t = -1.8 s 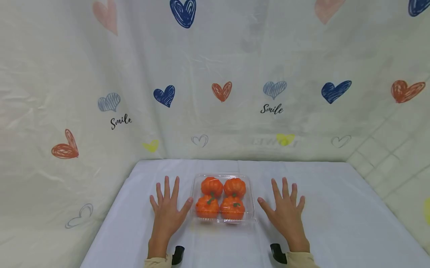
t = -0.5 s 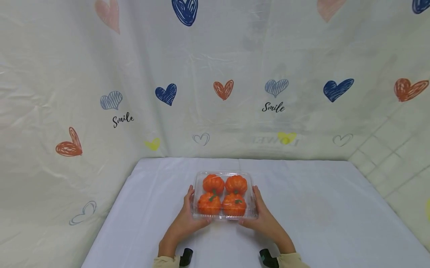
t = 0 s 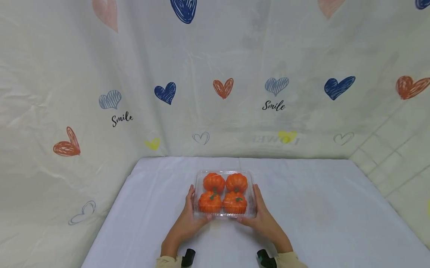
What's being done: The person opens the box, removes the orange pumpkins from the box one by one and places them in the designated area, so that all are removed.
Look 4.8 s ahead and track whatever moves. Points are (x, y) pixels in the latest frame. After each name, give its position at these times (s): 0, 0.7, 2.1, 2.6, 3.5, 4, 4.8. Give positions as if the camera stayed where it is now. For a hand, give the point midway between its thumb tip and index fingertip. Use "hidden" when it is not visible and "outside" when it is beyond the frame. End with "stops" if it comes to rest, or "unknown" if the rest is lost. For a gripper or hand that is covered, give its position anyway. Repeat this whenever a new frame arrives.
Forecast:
right hand: (251, 200) (253, 200) (258, 188) (260, 165) (258, 165) (254, 166) (241, 182)

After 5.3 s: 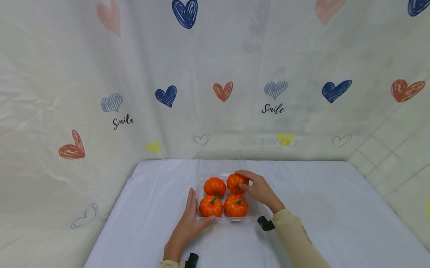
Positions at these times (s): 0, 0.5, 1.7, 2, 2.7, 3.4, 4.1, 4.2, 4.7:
small orange pumpkin: (237, 183) (242, 179) (265, 184) (269, 188) stops
right hand: (243, 180) (250, 174) (277, 178) (281, 183) (281, 185) (293, 180) (271, 177) (266, 177) (241, 190)

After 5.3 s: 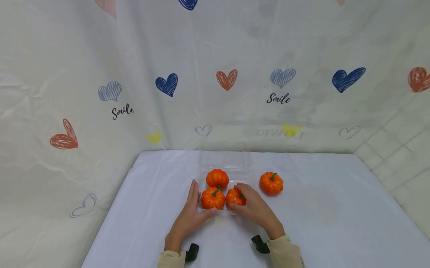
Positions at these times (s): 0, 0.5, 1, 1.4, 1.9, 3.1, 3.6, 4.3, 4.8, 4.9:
small orange pumpkin: (236, 198) (236, 199) (238, 195) (242, 190) (255, 188) (279, 199) (276, 203) stops
right hand: (238, 196) (238, 197) (240, 192) (245, 186) (258, 185) (281, 192) (279, 198) (279, 199) (275, 181) (270, 179)

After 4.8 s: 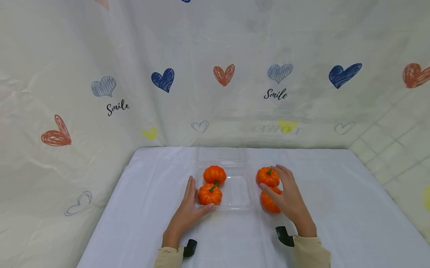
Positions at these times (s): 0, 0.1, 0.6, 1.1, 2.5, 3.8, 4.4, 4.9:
small orange pumpkin: (214, 176) (214, 176) (214, 176) (214, 176) (215, 171) (250, 166) (274, 163) (289, 167)
right hand: (272, 177) (267, 175) (241, 170) (221, 166) (220, 168) (260, 159) (288, 156) (304, 160)

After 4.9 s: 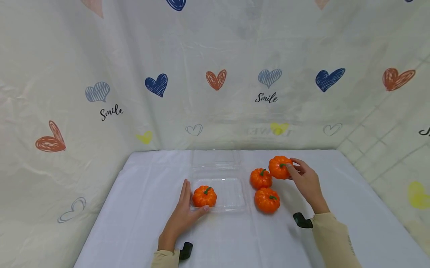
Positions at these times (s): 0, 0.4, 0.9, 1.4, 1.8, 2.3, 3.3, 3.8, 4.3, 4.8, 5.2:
small orange pumpkin: (280, 167) (287, 174) (285, 181) stops
right hand: (295, 161) (301, 168) (302, 175) (302, 175) (301, 176) (306, 171) (269, 161) (238, 164) (221, 174) (213, 183) (210, 190)

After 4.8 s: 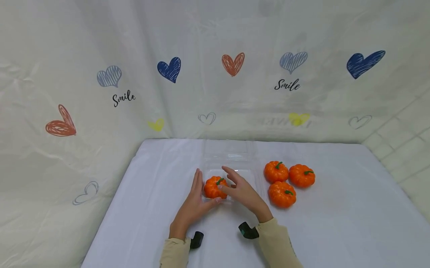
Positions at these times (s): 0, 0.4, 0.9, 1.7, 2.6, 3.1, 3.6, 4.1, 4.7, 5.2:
small orange pumpkin: (216, 188) (216, 187) (217, 187) (219, 179) (244, 173) (266, 170) (288, 170) (314, 179) (324, 194) (316, 201)
right hand: (226, 176) (222, 183) (224, 184) (230, 174) (258, 169) (281, 165) (305, 166) (332, 175) (341, 191) (332, 197)

